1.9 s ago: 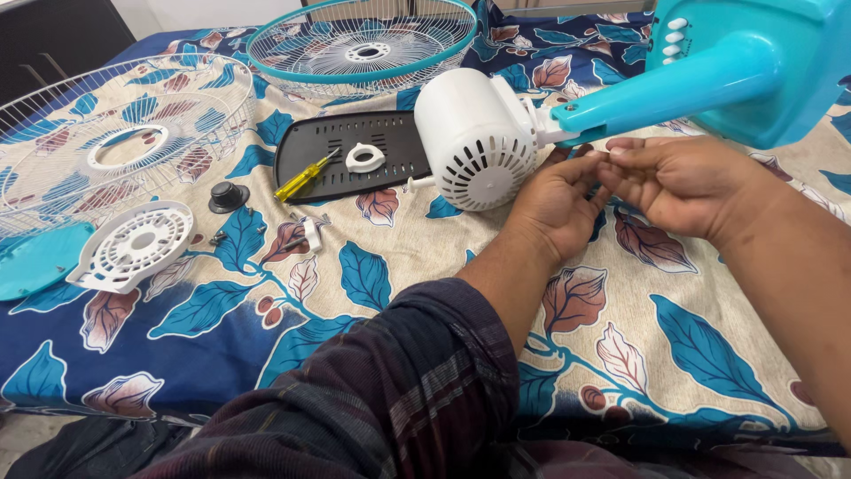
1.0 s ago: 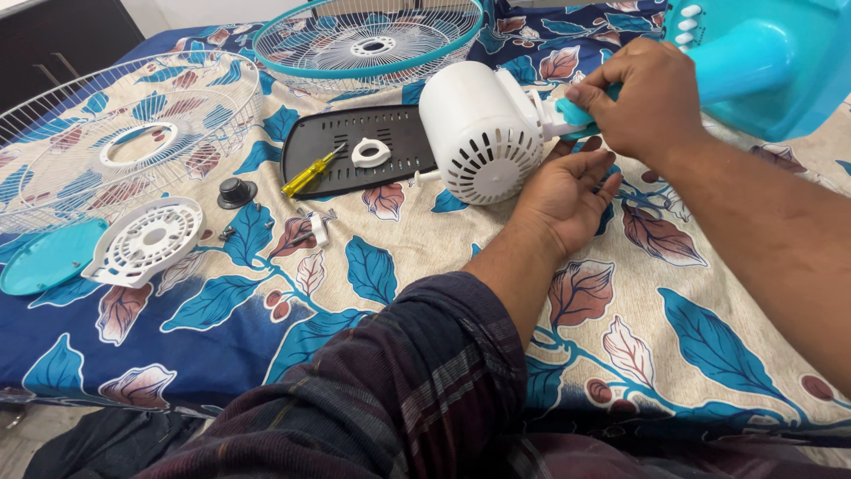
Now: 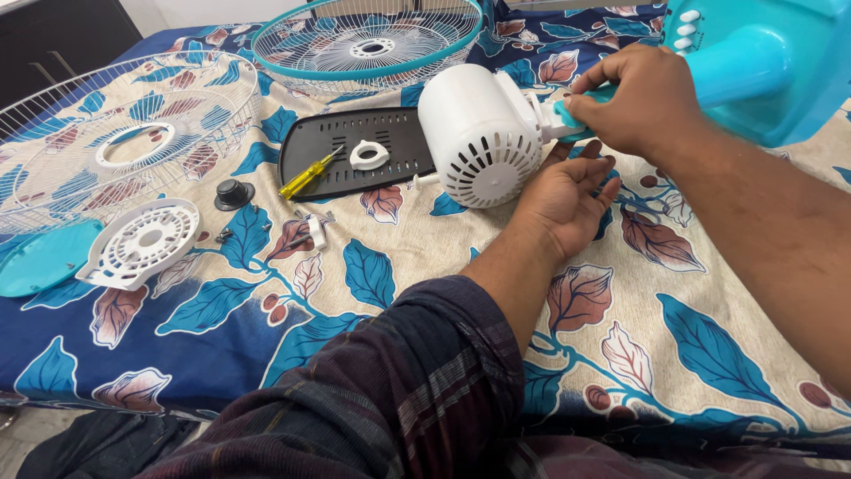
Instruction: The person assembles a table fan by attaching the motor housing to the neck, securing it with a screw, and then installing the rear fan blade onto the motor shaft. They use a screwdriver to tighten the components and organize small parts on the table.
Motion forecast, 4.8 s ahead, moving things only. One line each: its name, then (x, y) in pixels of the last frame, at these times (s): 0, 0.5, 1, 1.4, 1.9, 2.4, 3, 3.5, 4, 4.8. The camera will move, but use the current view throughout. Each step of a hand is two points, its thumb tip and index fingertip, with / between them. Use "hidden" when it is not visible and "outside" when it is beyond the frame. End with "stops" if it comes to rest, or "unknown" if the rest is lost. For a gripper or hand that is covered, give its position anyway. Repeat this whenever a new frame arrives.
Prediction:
right hand: (571, 109)/(585, 95) (576, 103)/(586, 96) (579, 100)/(583, 94) (585, 107)/(578, 80) (578, 110)/(582, 92) (578, 120)/(585, 89) (578, 123)/(586, 78) (558, 138)/(582, 90) (557, 137)/(579, 104) (560, 138)/(593, 116)

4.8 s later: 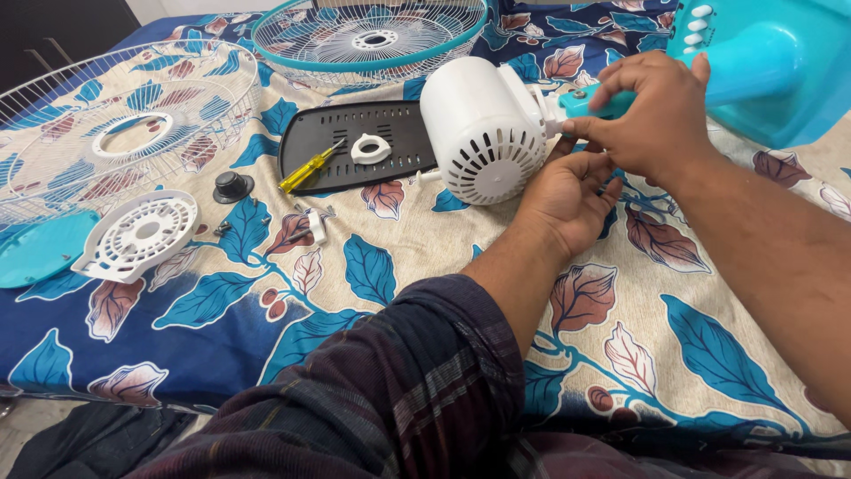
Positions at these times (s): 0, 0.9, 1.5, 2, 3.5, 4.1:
left hand: (601, 156)/(584, 123) (599, 162)/(586, 125) (603, 157)/(585, 123) (603, 160)/(584, 122) (603, 163)/(583, 118) (604, 160)/(612, 150)
right hand: (563, 134)/(597, 112) (560, 136)/(586, 92) (563, 131)/(593, 84) (564, 134)/(601, 101) (567, 133)/(590, 101) (565, 131)/(580, 103)

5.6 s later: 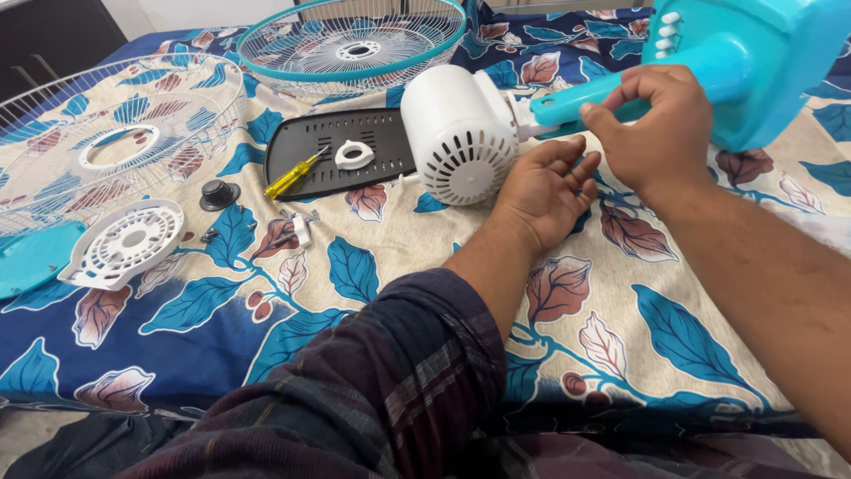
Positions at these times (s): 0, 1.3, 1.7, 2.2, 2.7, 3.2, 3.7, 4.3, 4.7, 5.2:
teal table fan body with white motor housing: (617, 93) (621, 108) (632, 123) (641, 151) (656, 192) (667, 150) (661, 104) (639, 116) (632, 121) (618, 126)
left hand: (569, 145)/(581, 142) (464, 91)/(444, 125) (476, 97)/(448, 120) (484, 143)/(405, 102) (522, 179)/(393, 83) (539, 201)/(457, 78) (519, 184)/(504, 64) (468, 218)/(457, 109) (444, 209)/(449, 127) (422, 236)/(431, 142)
right hand: (593, 116)/(613, 119) (673, 72)/(660, 90) (685, 86)/(666, 102) (717, 75)/(694, 101) (713, 94)/(712, 124) (712, 86)/(710, 103) (721, 78)/(700, 90) (723, 93)/(698, 88) (721, 94)/(700, 89) (704, 90)/(687, 95)

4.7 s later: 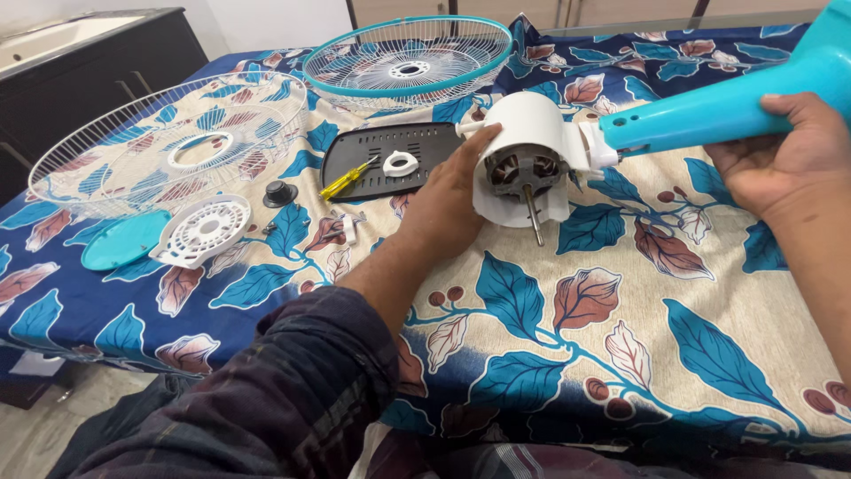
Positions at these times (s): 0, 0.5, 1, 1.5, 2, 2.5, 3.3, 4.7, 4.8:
teal table fan body with white motor housing: (675, 120) (661, 126) (649, 130) (679, 115) (679, 115) (679, 115) (682, 103) (675, 105) (674, 104)
yellow screwdriver: (348, 178) (348, 178) (348, 178) (359, 172) (586, 112) (726, 16) (640, 40) (631, 53) (633, 53)
left hand: (485, 205)/(495, 127) (464, 230)/(477, 140) (453, 227)/(466, 148) (337, 188)/(334, 183) (582, 99)/(579, 115) (671, 164)/(673, 166) (670, 159)/(668, 145) (673, 157)/(649, 141) (672, 156)/(650, 139)
right hand: (773, 98)/(751, 94) (756, 95)/(738, 101) (745, 102)/(738, 130) (513, 198)/(528, 186) (598, 131)/(605, 88) (690, 41)/outside (635, 31)/(645, 24) (627, 31)/(645, 32) (623, 35)/(647, 36)

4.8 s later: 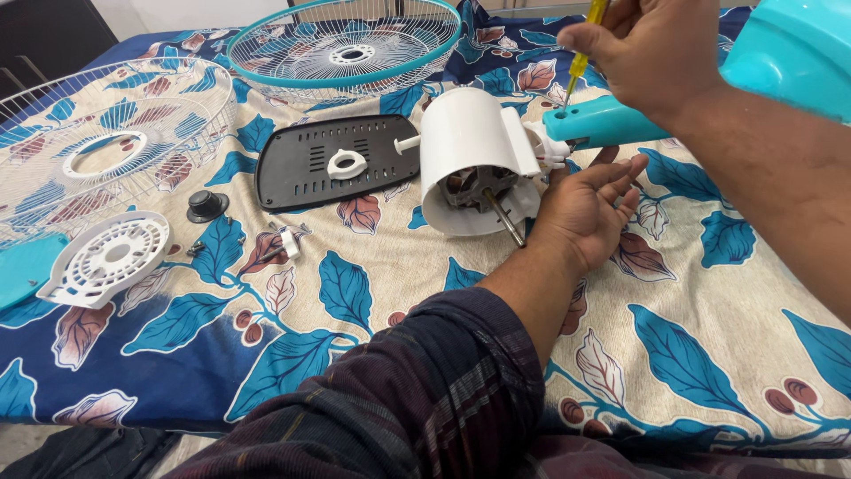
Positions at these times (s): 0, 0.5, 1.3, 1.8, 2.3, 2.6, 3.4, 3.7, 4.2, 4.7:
yellow screwdriver: (582, 51) (582, 44) (587, 49) (578, 46) (582, 48) (571, 48) (584, 41) (584, 41) (576, 35) (578, 34)
left hand: (624, 164)/(601, 143) (625, 165)/(595, 140) (624, 169)/(595, 146) (626, 165)/(611, 142) (627, 164)/(614, 143) (625, 162)/(623, 143) (617, 163)/(616, 146) stops
right hand: (572, 35)/(596, 35) (592, 9)/(588, 13) (598, 12)/(602, 17) outside/(600, 30) (601, 5)/(597, 11) (576, 15)/(579, 14) (581, 26)/outside (573, 41)/(597, 23) (561, 39)/(575, 2) (556, 39)/outside

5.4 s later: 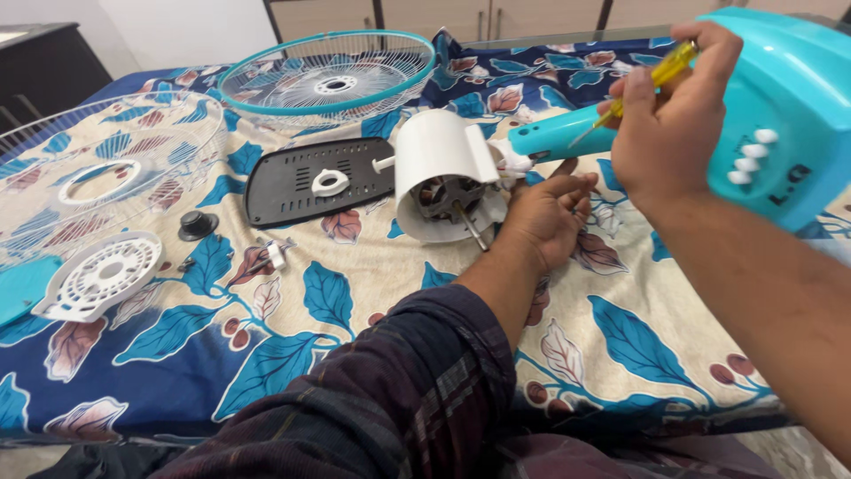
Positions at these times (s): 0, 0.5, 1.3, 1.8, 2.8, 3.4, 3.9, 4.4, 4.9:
teal table fan body with white motor housing: (588, 132) (603, 134) (589, 148) (593, 151) (579, 115) (558, 121) stops
yellow screwdriver: (645, 84) (709, 144) (521, 223) (597, 244) (639, 152) (559, 191) (325, 205) (134, 259) (165, 273)
left hand: (582, 179)/(577, 159) (621, 227)/(610, 190) (472, 252)/(416, 161) (472, 258)/(388, 157) (465, 206)/(420, 118) (467, 183)/(393, 112) (304, 223)/(303, 206) (129, 274)/(123, 260) (164, 288)/(149, 292)
right hand: (640, 75)/(673, 44) (663, 148)/(679, 130) (498, 223)/(513, 211) (561, 170)/(563, 185) (638, 79)/(625, 109) (592, 126)/(593, 136) (324, 168)/(342, 156) (282, 223)/(295, 183) (295, 224)/(308, 208)

